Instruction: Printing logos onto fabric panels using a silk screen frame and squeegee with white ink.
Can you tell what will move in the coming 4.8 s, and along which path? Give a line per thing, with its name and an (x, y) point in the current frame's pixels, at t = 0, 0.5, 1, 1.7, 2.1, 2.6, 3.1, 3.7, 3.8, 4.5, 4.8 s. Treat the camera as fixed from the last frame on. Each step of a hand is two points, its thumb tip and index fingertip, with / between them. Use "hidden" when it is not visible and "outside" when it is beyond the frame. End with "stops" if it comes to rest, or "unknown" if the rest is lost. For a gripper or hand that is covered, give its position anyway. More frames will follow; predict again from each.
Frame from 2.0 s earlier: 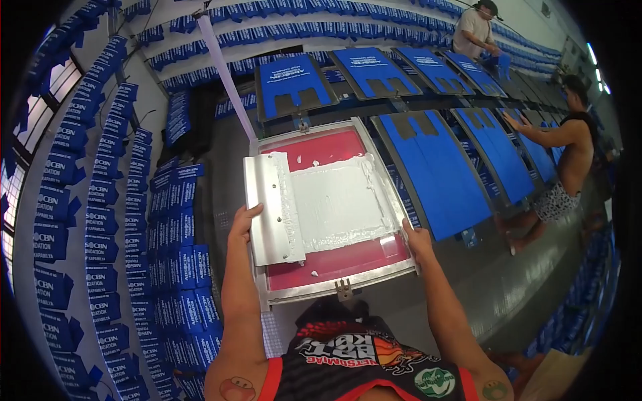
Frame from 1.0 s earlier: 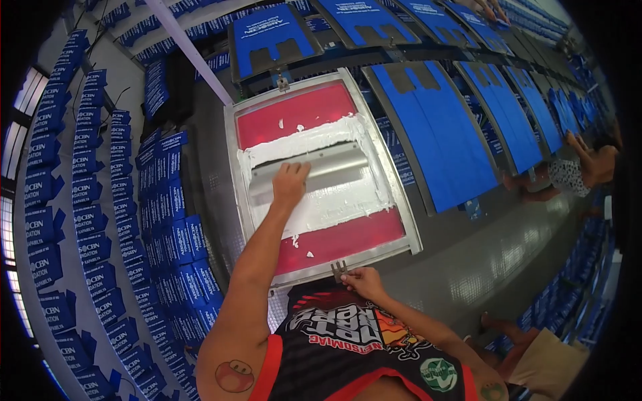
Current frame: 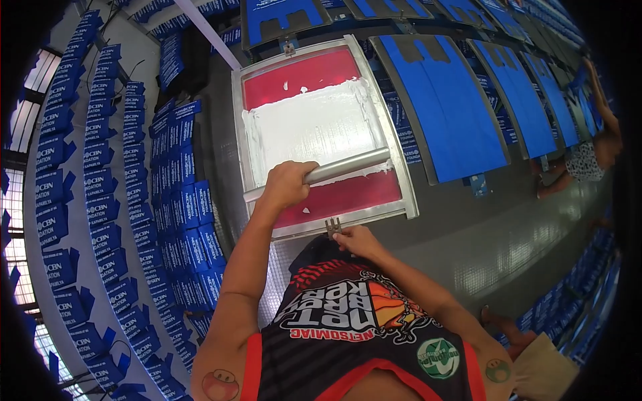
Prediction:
aluminum silk screen frame with red mesh: (319, 135) (314, 136) (314, 136) (314, 136) (315, 140) (319, 139) (317, 136) (316, 136) (317, 135) (413, 118) (448, 114)
metal squeegee: (317, 174) (324, 194) (324, 179) (308, 104) (298, 83) (297, 82) (322, 191) (307, 139) (292, 130) (346, 114) (399, 104)
left hand: (303, 183)/(316, 170) (278, 212)/(278, 206) (278, 193)/(280, 185) (272, 123)/(268, 116) (293, 96)/(293, 84) (291, 92)/(292, 80) (312, 193)/(318, 182) (302, 144)/(301, 132) (287, 136)/(276, 124) (338, 112)/(332, 112) (394, 98)/(387, 99)
right hand: (335, 238)/(341, 239) (376, 177)/(377, 180) (381, 168)/(373, 164) (362, 100)/(355, 91) (338, 230)/(344, 239) (331, 233)/(329, 236) (333, 232)/(334, 236) (340, 240)/(355, 243) (358, 214)/(370, 223) (486, 165)/(478, 173) (510, 149)/(502, 158)

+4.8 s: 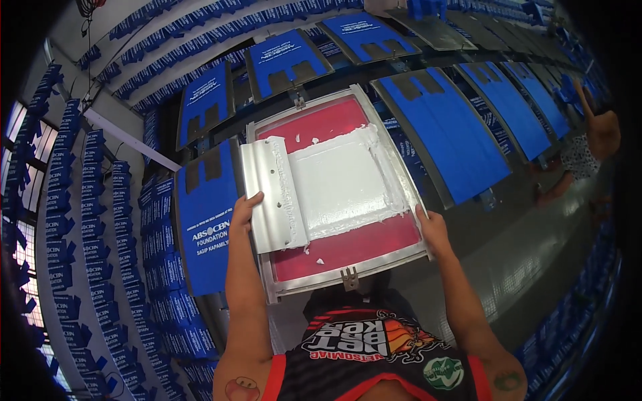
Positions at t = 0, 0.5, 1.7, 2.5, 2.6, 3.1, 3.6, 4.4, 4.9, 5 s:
metal squeegee: (273, 194) (284, 189) (347, 225) (325, 169) (346, 215) (326, 151) (316, 141) (343, 220) (321, 169) (334, 188)
left hand: (262, 193)/(264, 192) (278, 188)/(275, 186) (301, 247)/(300, 239) (290, 191)/(285, 188) (298, 231)/(297, 225) (306, 162)/(300, 153) (316, 148)/(314, 136) (339, 227)/(343, 218) (318, 174)/(322, 167) (332, 189)/(334, 180)
right hand: (418, 207)/(418, 216) (423, 202)/(432, 203) (393, 208)/(392, 208) (369, 160)/(367, 153) (391, 196)/(385, 190) (361, 143)/(353, 122) (366, 278)/(367, 281) (363, 272)/(363, 277) (365, 278)/(366, 283) (369, 278)/(376, 282)

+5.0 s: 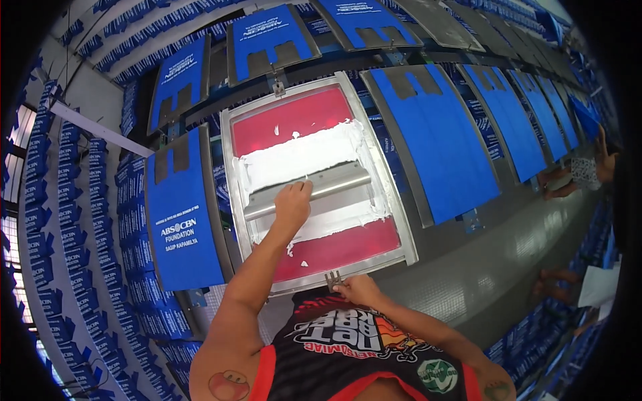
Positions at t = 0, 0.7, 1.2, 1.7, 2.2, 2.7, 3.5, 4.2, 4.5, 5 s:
aluminum silk screen frame with red mesh: (311, 184) (342, 176) (440, 150) (442, 147) (444, 149) (454, 146) (444, 139) (444, 139) (444, 139) (454, 146)
metal squeegee: (307, 191) (272, 188) (387, 145) (408, 124) (446, 153) (460, 180) (456, 192) (427, 114) (424, 111) (424, 97)
left hand: (305, 193)/(308, 183) (262, 187)/(257, 183) (383, 137)/(374, 139) (408, 131)/(395, 121) (439, 154)/(444, 147) (454, 187)/(456, 175) (418, 195)/(419, 192) (399, 125)/(393, 120) (425, 114)/(420, 104) (425, 105)/(419, 93)
right hand: (337, 287)/(344, 290) (433, 210)/(428, 217) (498, 176)/(490, 183) (488, 210)/(486, 212) (466, 236)/(465, 242) (476, 235)/(473, 230) (482, 171)/(479, 171) (461, 114)/(457, 106) (475, 180)/(477, 181) (474, 235)/(470, 239)

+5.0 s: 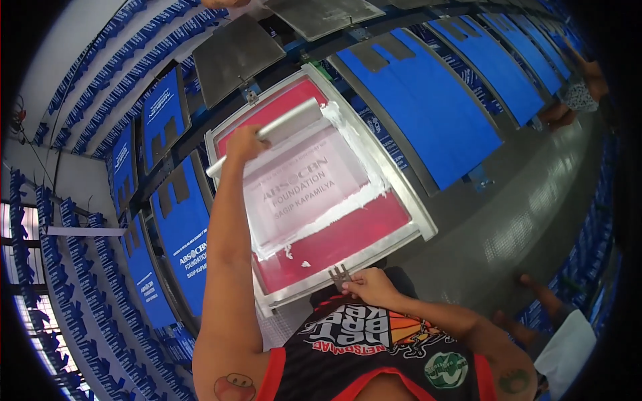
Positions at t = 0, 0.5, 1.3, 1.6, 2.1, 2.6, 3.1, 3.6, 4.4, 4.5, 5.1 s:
aluminum silk screen frame with red mesh: (306, 184) (304, 177) (304, 183) (305, 184) (307, 186) (308, 185) (309, 184) (314, 181) (318, 170) (319, 168) (322, 160)
metal squeegee: (269, 135) (296, 191) (290, 188) (240, 201) (245, 207) (246, 206) (250, 203) (245, 199) (254, 188) stops
left hand: (270, 146)/(265, 133) (293, 199)/(295, 185) (292, 192)/(285, 185) (233, 199)/(231, 199) (230, 207)/(235, 208) (232, 206)/(236, 207) (239, 202)/(242, 201) (235, 197)/(238, 197) (245, 186)/(250, 182) (245, 186)/(251, 182) (251, 188)/(252, 181)
right hand: (345, 285)/(345, 286) (346, 277)/(347, 280) (354, 280)/(363, 280) (355, 282)/(363, 284) (357, 279)/(363, 283) (355, 280)/(356, 282) (360, 275)/(360, 276) (362, 272)/(365, 274) (377, 264)/(381, 266) (382, 264)/(384, 266) (384, 267)/(385, 270)

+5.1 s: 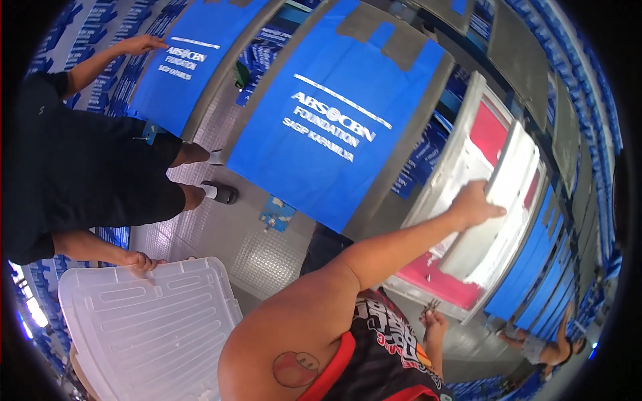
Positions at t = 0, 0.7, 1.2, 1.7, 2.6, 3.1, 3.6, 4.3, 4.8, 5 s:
aluminum silk screen frame with red mesh: (480, 206) (470, 211) (470, 211) (470, 211) (470, 211) (451, 200) (460, 210) (452, 203) stops
metal squeegee: (494, 203) (470, 267) (450, 274) (452, 268) (503, 184) (519, 172) (510, 171) stops
left hand: (501, 213)/(494, 196) (463, 271)/(473, 261) (417, 252)/(425, 252) (425, 241)/(428, 238) (480, 165)/(483, 149) (509, 179)/(514, 161) (506, 176)/(511, 161) stops
right hand: (429, 311)/(425, 313) (464, 327)/(476, 312) (477, 280)/(476, 283) (483, 273)/(480, 269) (517, 217)/(521, 207) (412, 302)/(402, 301) (420, 313)/(413, 311) (412, 306)/(406, 304) stops

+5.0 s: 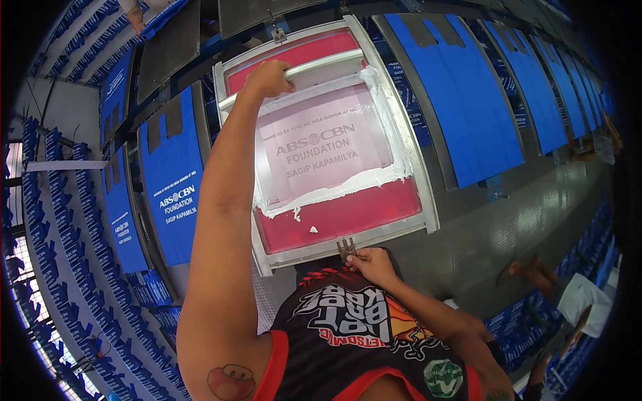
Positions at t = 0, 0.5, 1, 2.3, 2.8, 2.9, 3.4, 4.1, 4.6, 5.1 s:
aluminum silk screen frame with red mesh: (318, 143) (320, 144) (320, 145) (319, 144) (317, 142) (310, 147) (174, 211) (132, 289) (133, 310) (120, 271)
metal squeegee: (293, 78) (293, 79) (295, 79) (303, 128) (255, 161) (250, 167) (121, 272) (121, 332) (130, 354) (105, 299)
left hand: (291, 90)/(290, 73) (285, 94)/(290, 72) (286, 90)/(293, 71) (291, 144)/(283, 133) (248, 166)/(250, 159) (242, 170)/(244, 162) (129, 287)/(128, 270) (127, 318)/(124, 307) (129, 364)/(132, 357) (104, 310)/(105, 305)
right hand: (350, 258)/(348, 259) (351, 259)/(349, 259) (353, 259)/(351, 260) (355, 259)/(363, 258) (439, 159)/(430, 172) (437, 159)/(427, 175) (259, 223)/(274, 217) (149, 284)/(166, 277) (138, 296)/(151, 288) (129, 277)/(141, 271)

